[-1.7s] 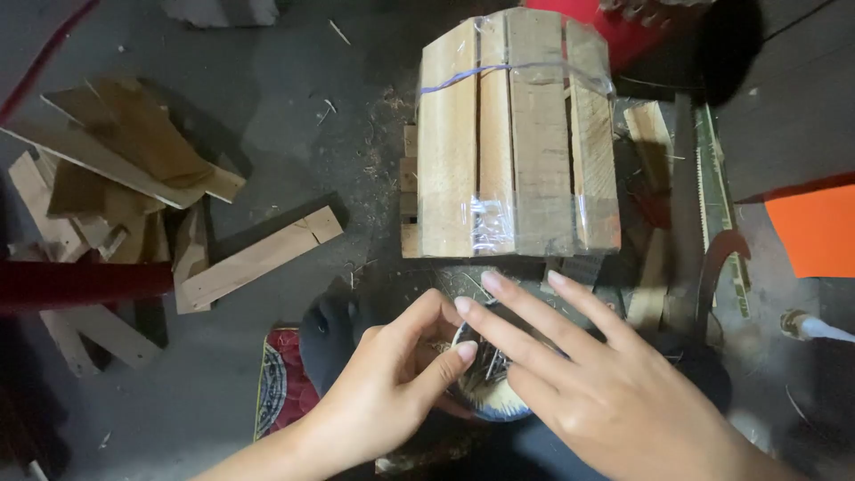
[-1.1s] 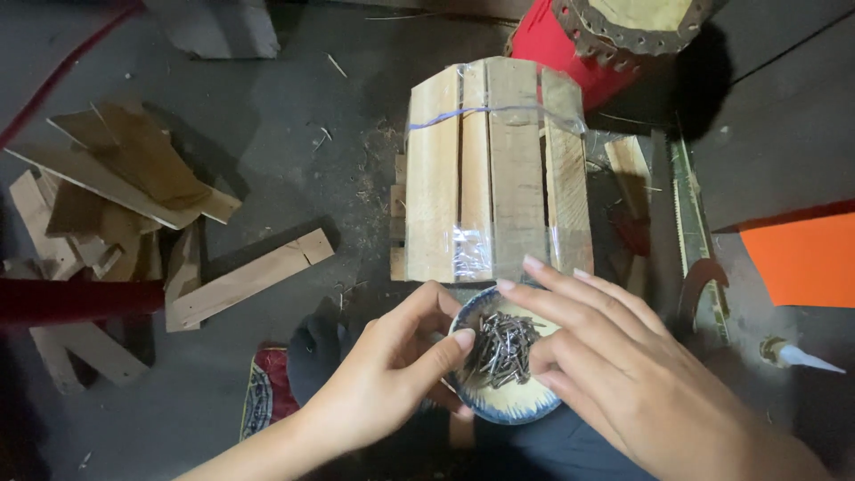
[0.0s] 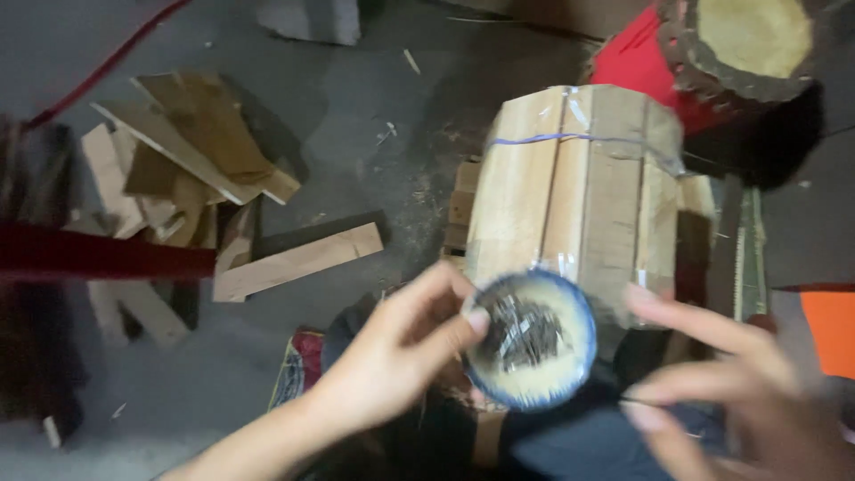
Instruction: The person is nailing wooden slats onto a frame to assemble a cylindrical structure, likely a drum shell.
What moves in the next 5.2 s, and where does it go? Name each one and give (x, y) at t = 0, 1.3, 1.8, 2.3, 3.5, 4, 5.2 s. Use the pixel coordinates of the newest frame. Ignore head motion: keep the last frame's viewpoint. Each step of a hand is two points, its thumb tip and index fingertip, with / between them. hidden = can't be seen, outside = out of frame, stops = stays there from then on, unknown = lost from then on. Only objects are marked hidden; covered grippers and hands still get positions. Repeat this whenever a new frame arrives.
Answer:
taped wooden slat drum shell: (577, 198) (585, 203) (556, 189) (547, 168) (561, 184) stops
blue-rimmed bowl of nails: (529, 339) (351, 197) stops
left hand: (485, 316)/(471, 323) (511, 318)/(481, 228) (467, 290)/(460, 216) (464, 260)/(460, 203) (488, 354)/(484, 352) (492, 305)/(499, 298) (518, 299)/(510, 300)
right hand: (644, 407)/(640, 394) (562, 336)/(575, 336) (562, 314)/(577, 312) (585, 312)/(595, 312) (556, 329)/(564, 328) (541, 303)/(548, 308) (540, 296)/(542, 315)

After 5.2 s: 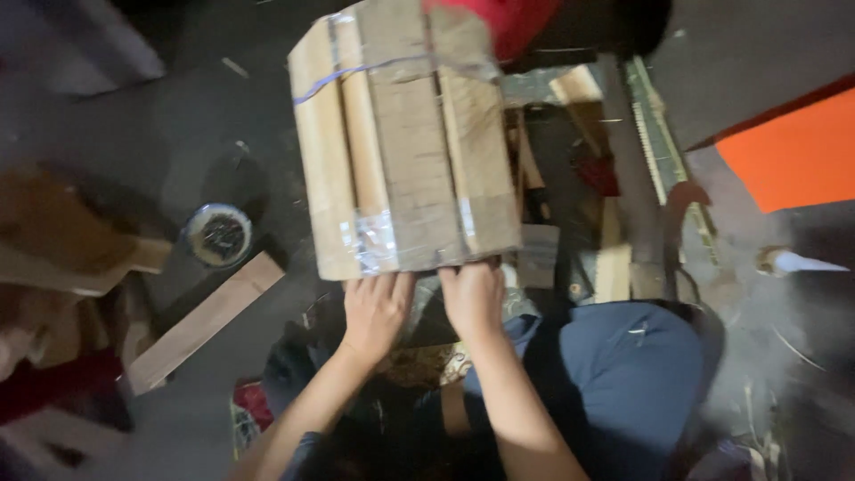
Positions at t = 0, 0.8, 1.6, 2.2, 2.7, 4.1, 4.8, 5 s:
taped wooden slat drum shell: (405, 140) (397, 146) (415, 140) (416, 137) (412, 138) (434, 133) (429, 129) (423, 128)
claw hammer: hidden (587, 167) (574, 123) (566, 352) (527, 361) (484, 311) (494, 314) (518, 329)
left hand: (410, 272)/(406, 275) (425, 287)/(427, 287) (404, 281)/(399, 269) (409, 265)/(403, 258) (410, 261)/(406, 261) (427, 257)/(408, 257) (414, 263)/(410, 271) (405, 279)/(409, 290)
right hand: (443, 256)/(456, 272) (552, 196)/(562, 189) (567, 185)/(592, 179) (550, 393)/(551, 397) (521, 405)/(523, 414) (481, 349)/(496, 341) (492, 350)/(506, 346) (511, 372)/(516, 366)

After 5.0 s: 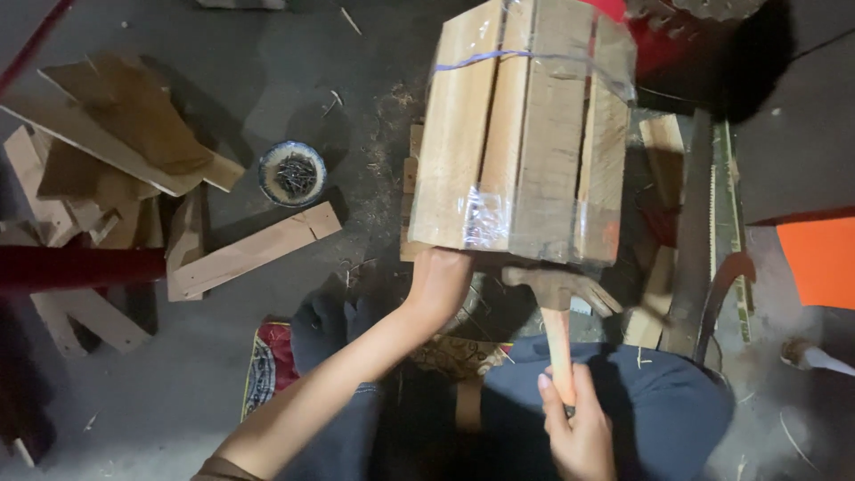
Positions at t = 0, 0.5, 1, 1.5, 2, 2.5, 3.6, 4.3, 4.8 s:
taped wooden slat drum shell: (522, 130) (516, 129) (501, 124) (504, 123) (506, 124) (508, 125) (510, 128) stops
claw hammer: (560, 345) (516, 375) (517, 371) (519, 372) (521, 372) (523, 371) (522, 383) stops
left hand: (456, 268)/(460, 279) (466, 292)/(482, 282) (437, 265)/(447, 279) (463, 245)/(473, 253) (453, 244)/(461, 249) (456, 256)/(463, 258) (468, 255)/(472, 248) (477, 253)/(480, 240) (481, 250)/(483, 232)
right hand: (545, 383)/(548, 379) (500, 401)/(500, 408) (498, 395)/(499, 403) (498, 392)/(500, 400) (502, 393)/(498, 396) (503, 392)/(497, 369) (539, 434)/(523, 405) unknown

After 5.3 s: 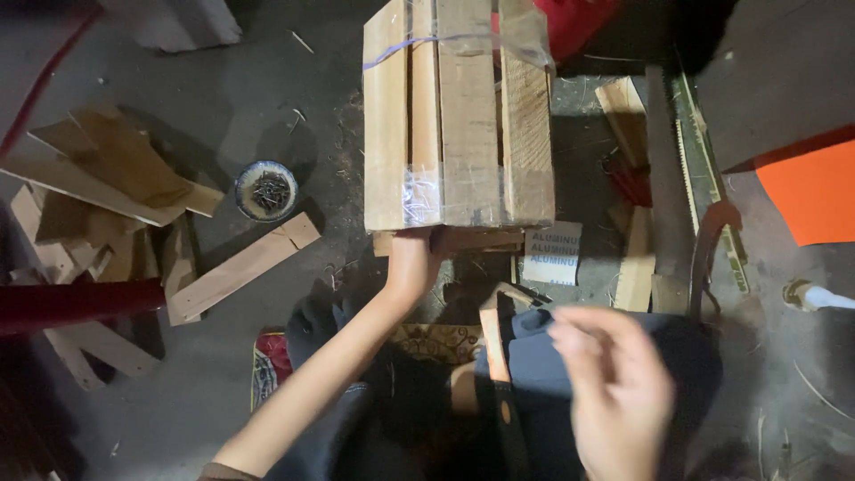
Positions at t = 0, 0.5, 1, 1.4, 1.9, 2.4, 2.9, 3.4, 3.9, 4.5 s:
taped wooden slat drum shell: (458, 112) (460, 110) (457, 112) (457, 114) (467, 119) (477, 125) (477, 123) (482, 128) (479, 122) (482, 128)
claw hammer: (496, 354) (496, 354) (497, 357) (494, 356) (522, 338) (511, 300) (508, 288) (514, 288) (512, 288) (514, 297)
left hand: (445, 228)/(442, 209) (443, 229)/(443, 214) (450, 227)/(446, 220) (452, 219)/(446, 216) (441, 216)/(436, 215) (433, 215)/(428, 214) (433, 217)/(428, 217) (434, 222)/(429, 221) (438, 226)/(432, 227) (446, 234)/(442, 235)
right hand: (578, 333)/(570, 319) (490, 322)/(508, 303) (477, 313)/(494, 320) (472, 311)/(481, 327) (499, 322)/(516, 308) (483, 287)/(488, 279) (480, 266)/(492, 274) (484, 264)/(495, 267) (481, 264)/(497, 271) (482, 266)/(490, 265)

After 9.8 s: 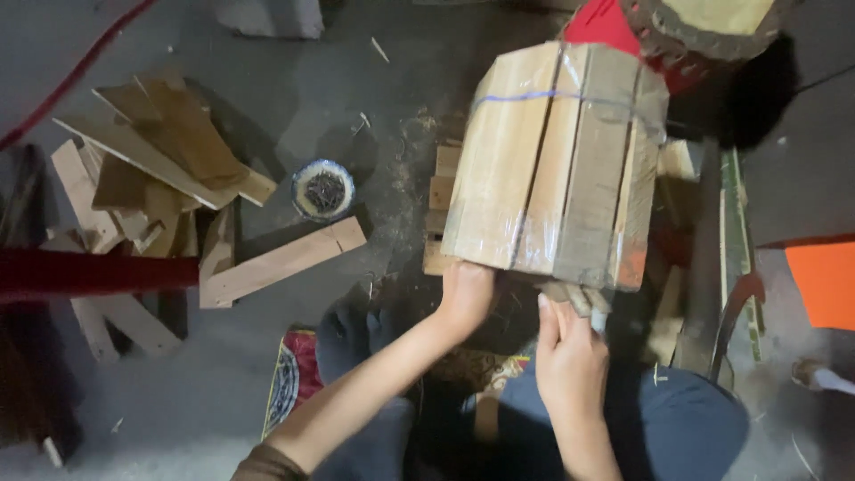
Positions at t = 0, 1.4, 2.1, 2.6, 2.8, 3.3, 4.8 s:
claw hammer: (570, 333) (566, 359) (536, 384) (529, 387) (525, 385) (525, 386) (566, 362)
left hand: (487, 273)/(485, 279) (484, 277)/(484, 287) (501, 287)/(494, 273) (463, 259)/(444, 239) (460, 258)/(453, 243) (458, 270)/(446, 250) (512, 314)/(506, 290)
right hand: (542, 308)/(554, 315) (545, 342)/(560, 348) (520, 369)/(532, 342) (511, 367)/(517, 393) (510, 373)/(510, 388) (510, 374)/(512, 387) (549, 356)/(558, 345)

